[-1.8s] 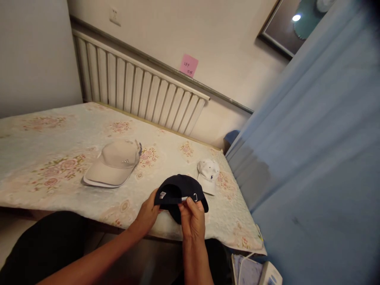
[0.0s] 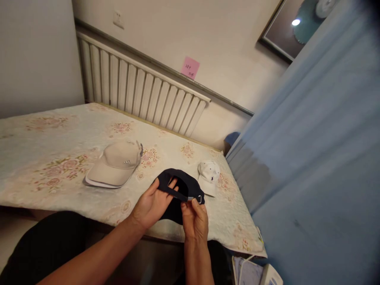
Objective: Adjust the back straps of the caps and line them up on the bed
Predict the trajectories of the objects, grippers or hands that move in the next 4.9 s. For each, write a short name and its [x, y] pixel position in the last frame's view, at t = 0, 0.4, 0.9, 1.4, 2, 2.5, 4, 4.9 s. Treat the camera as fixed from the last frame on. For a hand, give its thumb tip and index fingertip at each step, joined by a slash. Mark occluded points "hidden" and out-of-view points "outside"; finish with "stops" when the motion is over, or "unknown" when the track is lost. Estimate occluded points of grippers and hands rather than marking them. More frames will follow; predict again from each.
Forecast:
navy baseball cap: [180, 190] [175, 187] [174, 188] [174, 189] [172, 189] [171, 189] [175, 191] [173, 192]
left hand: [160, 179]/[169, 171] [157, 179]/[163, 171] [161, 183]/[166, 175] [151, 179]/[161, 172] [149, 178]/[159, 171] [151, 180]/[160, 172] [161, 186]/[169, 179] [154, 183]/[165, 177]
right hand: [193, 198]/[194, 195] [186, 201]/[190, 193] [189, 199]/[191, 195] [190, 201]/[192, 199] [190, 201]/[192, 201] [191, 201]/[194, 200] [173, 204]/[179, 189] [181, 200]/[184, 190]

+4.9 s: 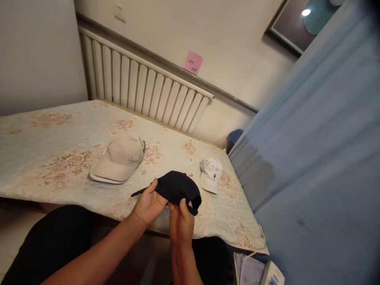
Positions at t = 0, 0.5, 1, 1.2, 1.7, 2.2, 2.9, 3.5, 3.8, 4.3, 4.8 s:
navy baseball cap: [176, 188] [172, 190] [174, 190] [175, 191] [178, 195] [185, 194] [181, 197] [176, 205] [174, 206] [172, 203] [173, 202]
left hand: [157, 179]/[168, 173] [159, 182]/[168, 177] [158, 183]/[165, 177] [160, 185]/[166, 178] [167, 189]/[174, 183] [171, 194]/[178, 183] [148, 181]/[171, 182] [164, 192]/[173, 194] [165, 191]/[176, 195] [166, 190]/[176, 193] [171, 195]/[174, 188]
right hand: [184, 197]/[187, 186] [182, 199]/[186, 188] [188, 197]/[184, 189] [187, 199]/[190, 188] [183, 200]/[176, 197] [191, 198]/[193, 189] [200, 200]/[195, 192] [195, 206]/[187, 200] [195, 203]/[183, 200] [192, 203]/[183, 195] [182, 208]/[188, 193]

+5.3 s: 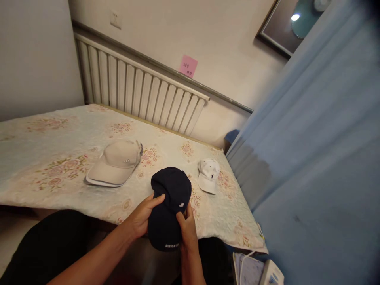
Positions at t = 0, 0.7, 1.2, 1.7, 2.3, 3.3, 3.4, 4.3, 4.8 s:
navy baseball cap: [169, 204] [167, 205] [167, 205] [164, 206] [165, 205] [165, 195] [165, 196] [168, 196] [169, 193]
left hand: [168, 198]/[172, 191] [167, 198]/[173, 196] [167, 199]/[172, 196] [165, 199]/[170, 195] [167, 200]/[170, 194] [165, 188]/[170, 185] [166, 190]/[168, 186] [169, 190]/[176, 191] [162, 184]/[174, 188]
right hand: [177, 211]/[183, 195] [174, 212]/[182, 195] [177, 208]/[183, 195] [177, 206]/[183, 195] [179, 207]/[186, 198] [154, 223]/[162, 207] [155, 223]/[163, 206] [169, 210]/[172, 201] [178, 206]/[170, 199]

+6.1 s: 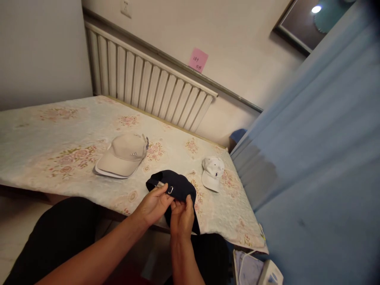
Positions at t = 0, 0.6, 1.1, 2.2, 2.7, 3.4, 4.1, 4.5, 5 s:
navy baseball cap: [177, 190] [177, 194] [172, 199] [174, 194] [174, 193] [174, 190] [174, 188] [171, 184] [171, 185]
left hand: [169, 184]/[172, 177] [168, 184]/[168, 179] [172, 190]/[172, 183] [163, 180]/[170, 176] [161, 178]/[168, 172] [158, 176]/[167, 171] [163, 178]/[173, 173] [159, 177]/[167, 170] [160, 177]/[168, 170]
right hand: [189, 194]/[184, 187] [190, 194]/[185, 187] [181, 194]/[177, 193] [193, 192]/[190, 186] [196, 191]/[192, 187] [198, 193]/[192, 186] [187, 193]/[186, 186] [194, 193]/[193, 184] [190, 192]/[190, 182]

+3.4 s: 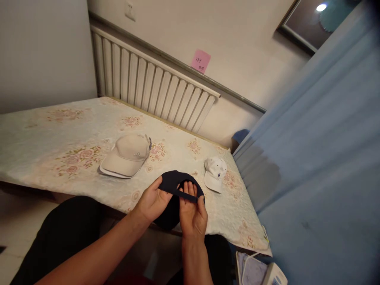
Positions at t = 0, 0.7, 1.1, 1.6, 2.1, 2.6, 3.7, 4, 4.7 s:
navy baseball cap: [177, 191] [177, 188] [174, 185] [174, 185] [183, 189] [181, 185] [177, 200] [174, 200] [172, 189]
left hand: [161, 177]/[170, 171] [166, 179]/[176, 173] [162, 177]/[170, 170] [163, 177]/[171, 171] [174, 185]/[181, 177] [150, 174]/[168, 167] [166, 187]/[174, 189] [167, 186]/[176, 188] [167, 180]/[172, 177]
right hand: [201, 193]/[195, 186] [190, 193]/[188, 186] [197, 193]/[196, 185] [193, 193]/[193, 183] [185, 194]/[188, 184] [196, 193]/[196, 184] [197, 199]/[190, 193] [193, 198]/[186, 192] [189, 205]/[184, 202]

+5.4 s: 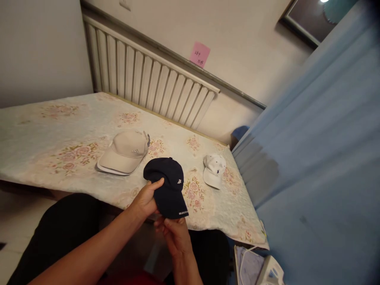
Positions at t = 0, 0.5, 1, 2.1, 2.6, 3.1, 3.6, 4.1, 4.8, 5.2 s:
navy baseball cap: [168, 184] [167, 184] [168, 184] [177, 187] [174, 184] [176, 187] [178, 191] [175, 197] [180, 196] [180, 194]
left hand: [165, 180]/[164, 176] [170, 183]/[172, 181] [162, 175]/[168, 171] unknown
right hand: [165, 218]/[164, 208] [176, 206]/[173, 204] [181, 206]/[181, 203] [185, 202]/[180, 198] [186, 195]/[179, 189] [190, 195]/[185, 188] [193, 194]/[188, 187] [189, 192]/[183, 188] [198, 192]/[195, 186] [199, 193]/[197, 187]

